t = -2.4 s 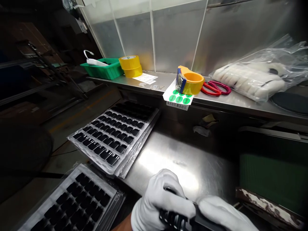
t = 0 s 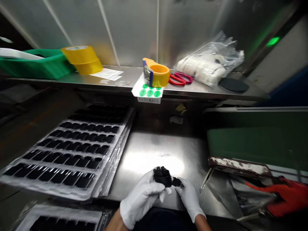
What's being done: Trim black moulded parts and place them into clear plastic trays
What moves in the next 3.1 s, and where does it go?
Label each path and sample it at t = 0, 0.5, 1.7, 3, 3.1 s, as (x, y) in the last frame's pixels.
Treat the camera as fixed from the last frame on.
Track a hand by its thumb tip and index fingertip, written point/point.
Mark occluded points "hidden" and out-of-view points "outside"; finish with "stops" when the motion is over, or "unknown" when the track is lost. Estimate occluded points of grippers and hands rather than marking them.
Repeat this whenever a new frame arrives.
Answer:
black moulded part: (163, 177) (171, 184) (167, 222) (156, 203) (157, 203)
black moulded part: (177, 182) hidden (169, 186) stops
slim trimming knife: (206, 180) (210, 178) hidden (143, 220) (144, 221)
left hand: (166, 189)/(166, 180) (169, 173)/(173, 171) outside outside/(167, 205) outside/(167, 205)
right hand: (176, 187)/(176, 179) (205, 178)/(208, 184) unknown

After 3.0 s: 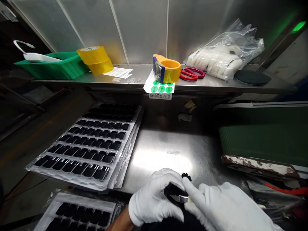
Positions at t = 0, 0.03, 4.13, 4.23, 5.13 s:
black moulded part: (175, 194) (176, 194) (165, 166) stops
slim trimming knife: (184, 200) (184, 200) (208, 173) stops
black moulded part: hidden hidden hidden outside (179, 173)
left hand: (190, 224)/(185, 196) (191, 225)/(185, 196) outside outside (180, 178)/(180, 170)
right hand: (193, 206)/(187, 185) (193, 206)/(187, 185) outside/(300, 220) (276, 226)/(263, 215) (188, 182)/(186, 168)

